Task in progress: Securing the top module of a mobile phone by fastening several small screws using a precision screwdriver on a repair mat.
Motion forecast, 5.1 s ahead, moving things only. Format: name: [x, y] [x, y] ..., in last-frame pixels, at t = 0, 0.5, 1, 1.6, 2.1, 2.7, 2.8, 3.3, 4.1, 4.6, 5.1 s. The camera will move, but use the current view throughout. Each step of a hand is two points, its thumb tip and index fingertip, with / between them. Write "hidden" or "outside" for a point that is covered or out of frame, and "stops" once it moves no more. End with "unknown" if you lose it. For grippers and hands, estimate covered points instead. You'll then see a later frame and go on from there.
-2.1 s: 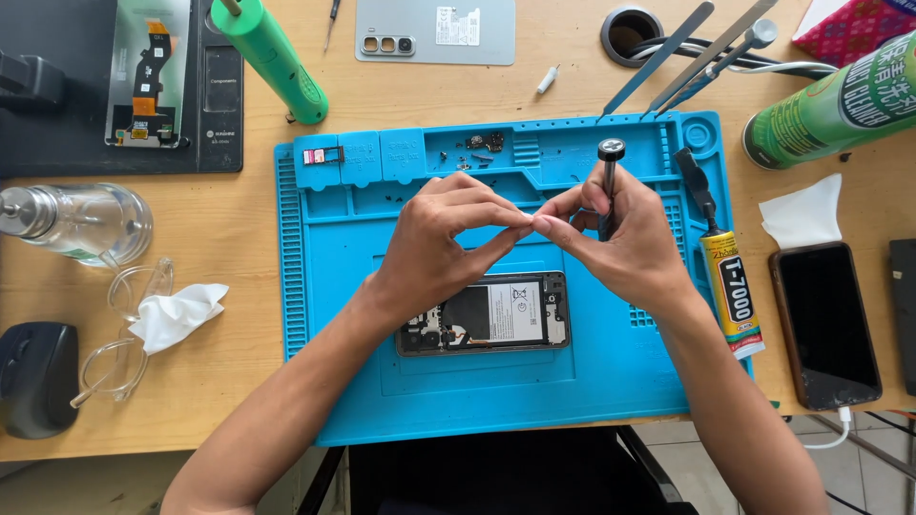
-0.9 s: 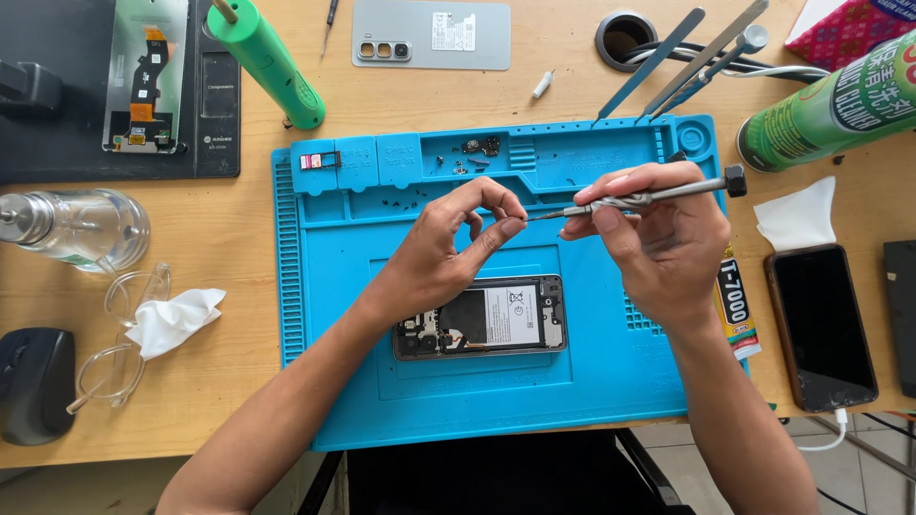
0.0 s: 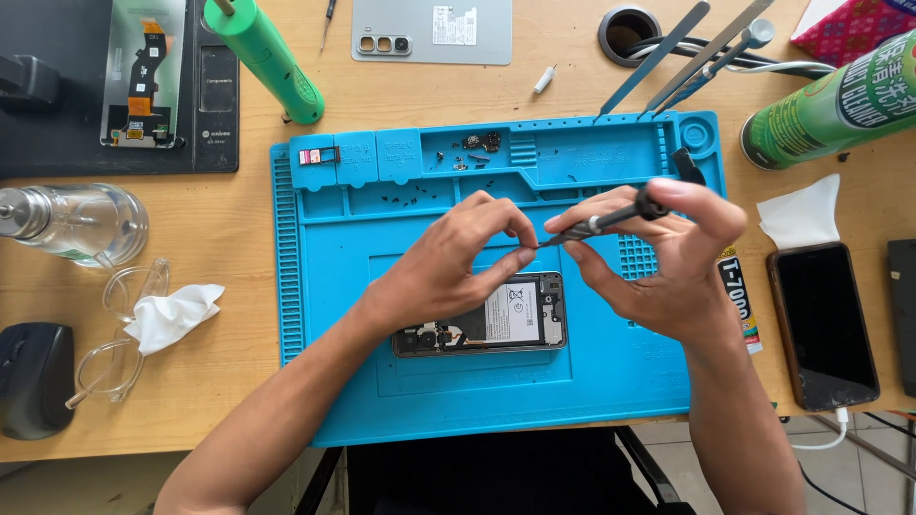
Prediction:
silver precision screwdriver with black cap: [601, 223] [579, 256] [595, 269] [591, 278] [581, 287] [597, 296] [595, 294] [608, 297] [597, 298] [595, 288] [593, 291]
left hand: [532, 258]/[532, 248] [527, 309]/[551, 301] [531, 316]/[554, 296] [528, 312]/[555, 292] [524, 299]/[543, 271] [525, 299]/[546, 268] [523, 301]/[545, 271] [523, 300]/[546, 270] [525, 300]/[545, 270] [525, 297]/[545, 271] [476, 275]/[505, 253]
right hand: [567, 243]/[645, 204] [566, 288]/[597, 221] [579, 293]/[621, 240] [569, 300]/[613, 240] [569, 306]/[594, 274] [566, 322]/[590, 277] [582, 307]/[599, 261] [577, 306]/[609, 261] [568, 304]/[596, 269] [571, 310]/[590, 264] [578, 305]/[596, 263]

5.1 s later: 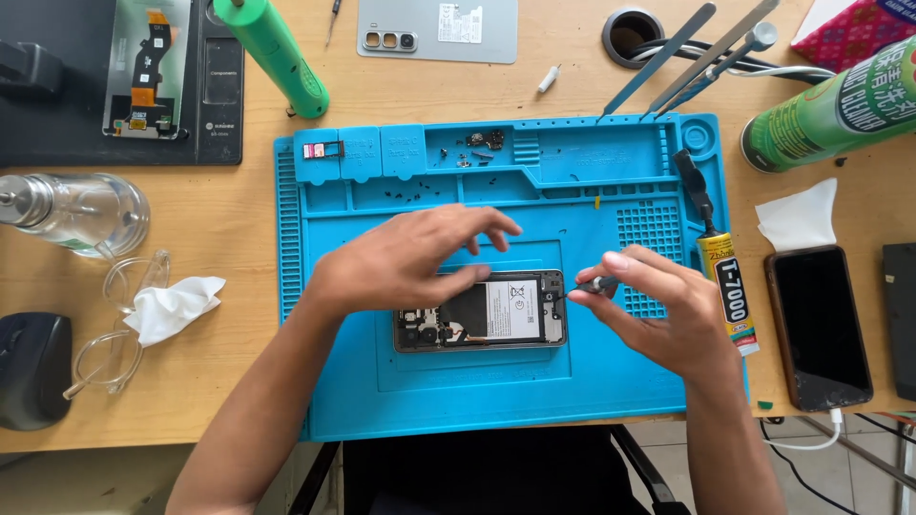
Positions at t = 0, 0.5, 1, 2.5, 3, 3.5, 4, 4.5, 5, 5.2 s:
silver precision screwdriver with black cap: [597, 286] [587, 289] [583, 292] [696, 235] [526, 163] [494, 185] [533, 205] [571, 243] [602, 199] [643, 194]
left hand: [481, 269]/[510, 248] [475, 308]/[500, 259] [478, 310]/[505, 258] [483, 298]/[495, 275] [430, 137]/[427, 134] [368, 100]/[367, 114] [459, 169]/[454, 142] [519, 242]/[521, 219] [509, 231]/[514, 205] [513, 227]/[518, 200]
right hand: [581, 300]/[601, 258] [571, 312]/[587, 266] [577, 321]/[595, 270] [656, 257]/[729, 159] [514, 193]/[520, 178] [501, 174]/[513, 193] [523, 210]/[513, 189] [530, 236]/[524, 226] [585, 220]/[555, 210] [640, 196]/[598, 161]

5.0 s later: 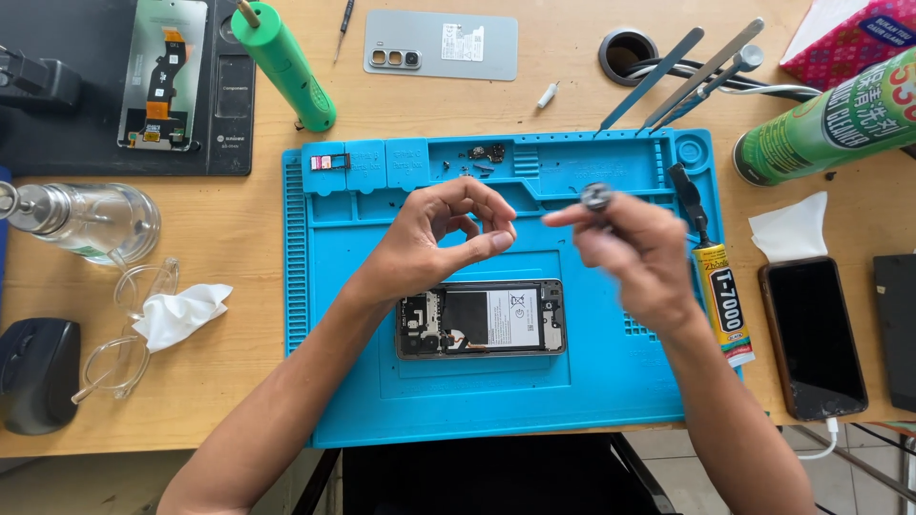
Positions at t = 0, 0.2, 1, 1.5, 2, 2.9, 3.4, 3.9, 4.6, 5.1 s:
silver precision screwdriver with black cap: [600, 212] [638, 206] [644, 216] [637, 218] [637, 219] [625, 214] [582, 244] [597, 288] [586, 262] [602, 321]
tiny screw: [514, 235] [519, 233] [533, 245] [531, 244] [531, 243] [532, 245] hidden hidden hidden hidden
left hand: [510, 242]/[515, 216] [514, 238]/[519, 212] [527, 253]/[531, 229] [527, 250]/[532, 231] [527, 250]/[529, 236] [526, 252]/[532, 245] [549, 303]/[556, 266] [532, 320]/[585, 264] [521, 302]/[573, 235] [526, 347]/[600, 295]
right hand: [583, 231]/[554, 222] [635, 208]/[595, 176] [629, 221]/[644, 173] [621, 223]/[633, 178] [626, 221]/[636, 175] [612, 224]/[632, 152] [562, 272]/[615, 208] [576, 300]/[623, 254] [570, 270]/[618, 218] [588, 335]/[637, 291]

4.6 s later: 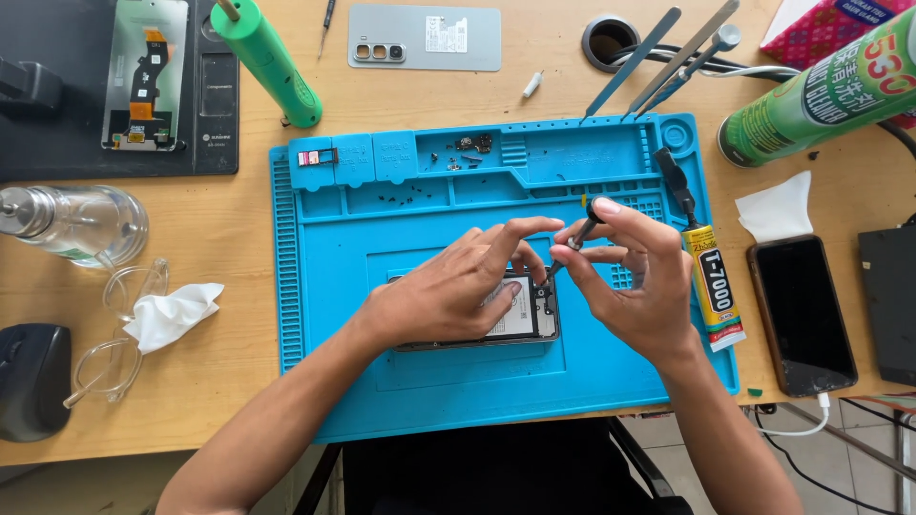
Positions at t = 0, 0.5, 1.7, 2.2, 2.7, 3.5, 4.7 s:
silver precision screwdriver with black cap: [572, 245] [591, 303] [581, 332] [586, 335] [573, 325] [566, 330] [571, 340]
left hand: [511, 289]/[559, 219] [518, 332]/[588, 277] [504, 352]/[553, 244] [502, 351]/[553, 244] [481, 350]/[534, 254] [471, 346]/[524, 249] [475, 347]/[526, 244]
right hand: [557, 253]/[601, 199] [578, 318]/[624, 271] [555, 351]/[605, 332] [556, 348]/[608, 320] [558, 335]/[601, 320] [539, 340]/[597, 328] [530, 345]/[612, 345]

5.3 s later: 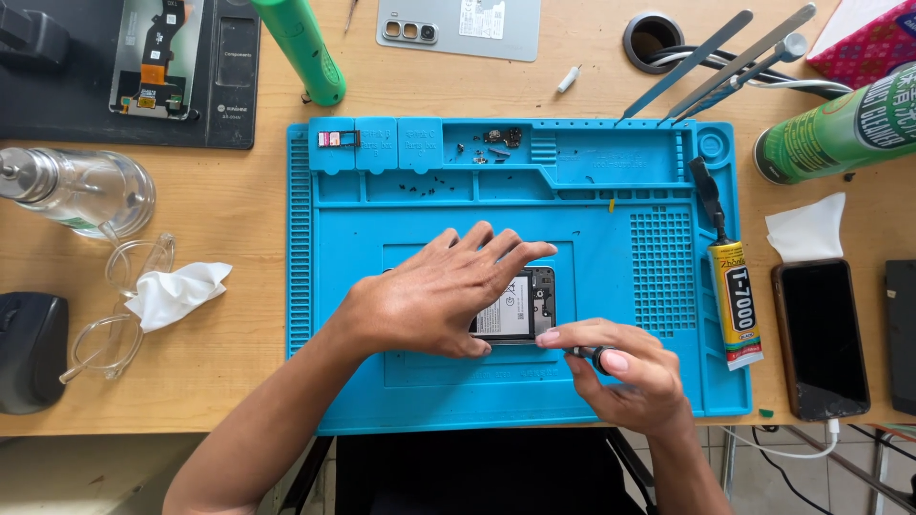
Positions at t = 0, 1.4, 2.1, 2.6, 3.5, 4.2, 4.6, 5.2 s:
silver precision screwdriver with black cap: [585, 353] [628, 133] [586, 146] [622, 186] [638, 201] [621, 238] [592, 320] [580, 310]
tiny screw: hidden hidden [511, 178] [514, 210] [524, 216] [557, 277] hidden hidden
left hand: [491, 350]/[553, 251] [480, 255]/[478, 240] [464, 189]/[481, 199] [506, 234]/[511, 215] [512, 224]/[526, 220] [542, 308]/[551, 293] [523, 340]/[543, 355] [519, 341]/[535, 352]
right hand: [567, 363]/[606, 349] [606, 127]/[615, 121] [572, 135]/[581, 126] [589, 185]/[610, 168] [601, 203]/[617, 182] [582, 256]/[676, 205] [568, 339]/[625, 301] [557, 335]/[606, 292]

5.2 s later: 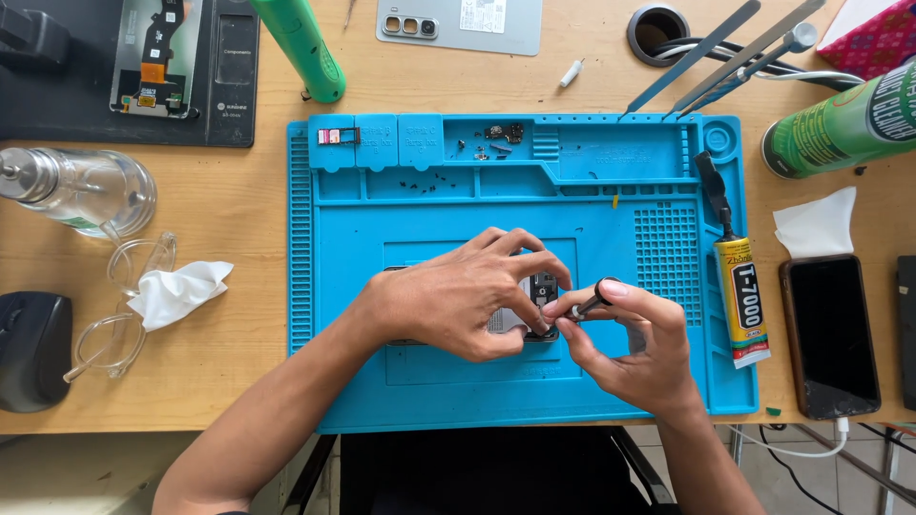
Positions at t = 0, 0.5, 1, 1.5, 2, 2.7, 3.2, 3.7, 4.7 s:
silver precision screwdriver with black cap: [581, 308] [584, 309] [578, 330] [581, 339] [576, 341] [572, 346] [569, 346] [583, 345] [578, 352]
left hand: [520, 339]/[536, 349] [522, 337]/[538, 348] [521, 341]/[531, 351] [503, 358]/[561, 256] [502, 354]/[552, 259] [501, 354]/[551, 257] [501, 352]/[551, 257] [502, 353]/[551, 258] [501, 348]/[551, 270]
right hand: [558, 332]/[607, 289] [560, 333]/[610, 292] [548, 353]/[594, 318] [546, 352]/[599, 328] [541, 362]/[600, 341] [561, 358]/[590, 352] [539, 354]/[576, 350] [559, 355]/[602, 347] [570, 365]/[595, 355]

